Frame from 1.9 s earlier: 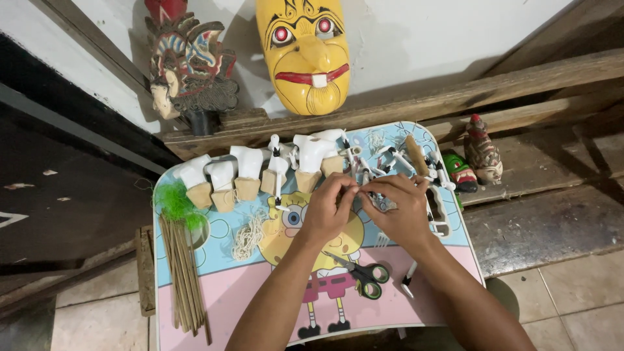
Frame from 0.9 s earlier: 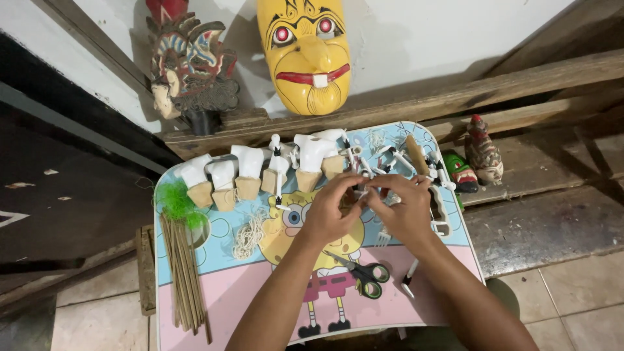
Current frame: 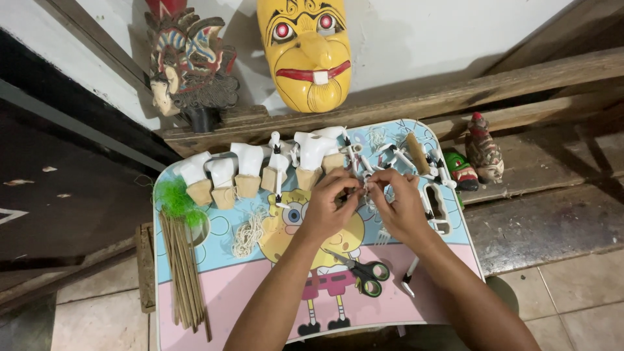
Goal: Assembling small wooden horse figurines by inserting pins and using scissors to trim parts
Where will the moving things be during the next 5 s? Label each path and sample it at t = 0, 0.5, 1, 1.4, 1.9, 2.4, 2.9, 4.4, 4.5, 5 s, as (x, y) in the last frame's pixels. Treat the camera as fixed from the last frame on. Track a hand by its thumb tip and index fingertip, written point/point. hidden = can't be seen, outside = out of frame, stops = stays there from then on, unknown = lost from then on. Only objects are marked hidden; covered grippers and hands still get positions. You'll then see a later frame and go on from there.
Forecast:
thin white string: hidden (369, 199) (372, 202) (372, 205) (373, 200) hidden hidden hidden hidden (362, 186)
left hand: (361, 189)/(360, 186) (365, 197)/(361, 196) (368, 199)/(365, 197) (367, 200)/(364, 198) (367, 197)/(366, 196) (361, 195)/(362, 194) (357, 187)/(358, 185) (365, 193)/(363, 185) stops
right hand: (373, 185)/(370, 182) (374, 201)/(366, 192) (375, 203)/(375, 198) (376, 208)/(378, 202) (382, 198)/(377, 191) (379, 192)/(378, 187) (360, 197)/(362, 199) (367, 190)/(362, 189) (366, 187)/(362, 185) (368, 183)/(362, 185)

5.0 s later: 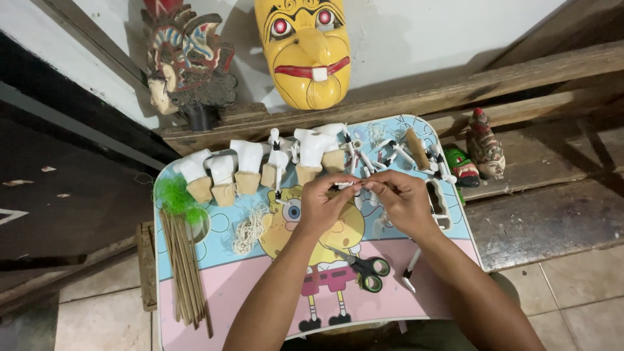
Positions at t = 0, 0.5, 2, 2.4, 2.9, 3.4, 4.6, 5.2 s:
white jointed puppet arm with black bands: (349, 185) (348, 185) (362, 185) (369, 200) (370, 189) (370, 183) (363, 180) (359, 181)
right hand: (368, 179)/(361, 181) (376, 173)/(373, 175) (367, 186)/(366, 176) (368, 191)/(367, 185) (363, 200)/(362, 179) (364, 188)/(367, 181) (366, 191)/(368, 188) (365, 185)/(363, 181)

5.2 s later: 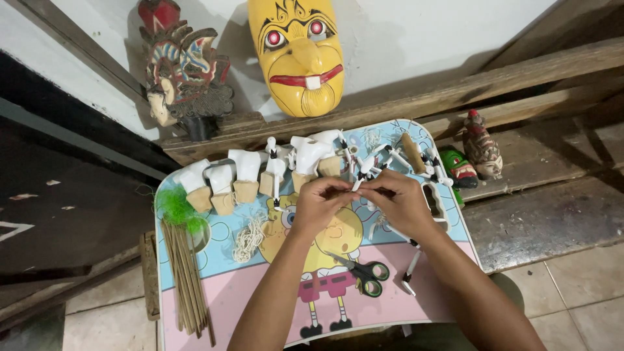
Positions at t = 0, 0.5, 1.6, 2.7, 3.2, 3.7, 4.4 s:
right hand: (362, 190)/(359, 186) (362, 192)/(358, 187) (363, 193)/(360, 191) (363, 197)/(361, 189) (362, 195)/(358, 189) (360, 196)/(357, 195) (370, 186)/(370, 193)

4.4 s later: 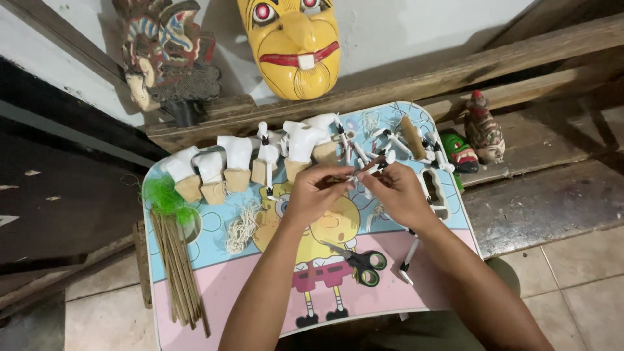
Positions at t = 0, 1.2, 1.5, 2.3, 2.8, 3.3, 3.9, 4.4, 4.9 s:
right hand: (368, 175)/(368, 182) (364, 180)/(361, 177) (359, 182)/(356, 179) (360, 181)/(357, 180) (360, 187)/(356, 181) (367, 178)/(370, 188) (358, 191)/(355, 190) (360, 189)/(360, 193) (364, 192)/(368, 204)

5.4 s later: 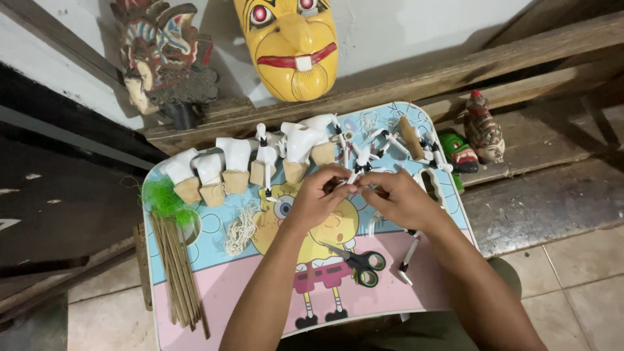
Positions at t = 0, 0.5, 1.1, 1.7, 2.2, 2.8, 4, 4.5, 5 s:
white jointed puppet arm with black bands: (352, 177) (351, 174) (357, 171) (346, 174) (347, 174) (347, 174) (346, 177) (341, 184) (339, 185)
left hand: (356, 189)/(352, 178) (356, 188)/(352, 174) (351, 182)/(359, 168) (353, 181)/(348, 178) (352, 181)/(347, 180) (352, 178)/(348, 180) (356, 184)/(346, 184) (349, 195)/(345, 194) (348, 196)/(342, 195)
right hand: (365, 188)/(355, 192) (363, 183)/(354, 186) (361, 178)/(357, 177) (360, 183)/(355, 179) (358, 185)/(354, 182) (356, 182)/(353, 181) (360, 182)/(353, 180) (354, 188)/(347, 189) (354, 188)/(346, 190)

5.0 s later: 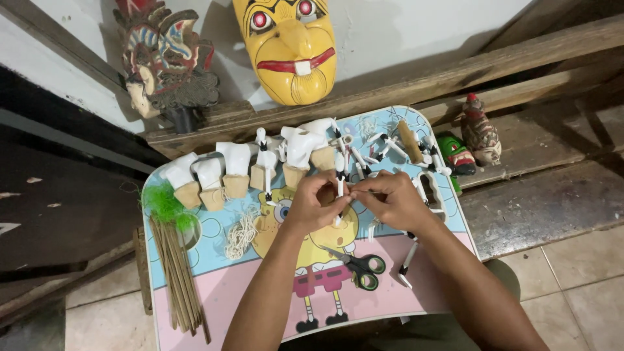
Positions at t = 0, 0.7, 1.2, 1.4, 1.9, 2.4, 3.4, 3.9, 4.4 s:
black and green scissors: (358, 265) (358, 265) (358, 265) (358, 265) (358, 265) (358, 265) (358, 265) (356, 267) (392, 246)
white jointed puppet arm with black bands: (340, 189) (337, 196) (339, 191) (344, 190) (335, 187) (324, 183) (315, 183) stops
thin white string: hidden (352, 194) (364, 189) (365, 189) (351, 187) (343, 185) (351, 181) stops
left hand: (349, 200)/(343, 199) (346, 201)/(341, 194) (356, 205)/(349, 193) (349, 203)/(343, 194) (338, 193)/(343, 190) (345, 191)/(343, 186) (343, 182)/(341, 179) stops
right hand: (355, 192)/(347, 194) (352, 196)/(345, 197) (358, 192)/(354, 195) (358, 193)/(353, 196) (355, 189)/(351, 186) (360, 178)/(358, 173) (371, 220)/(362, 210) (369, 274)/(365, 255) (398, 252)/(374, 233)

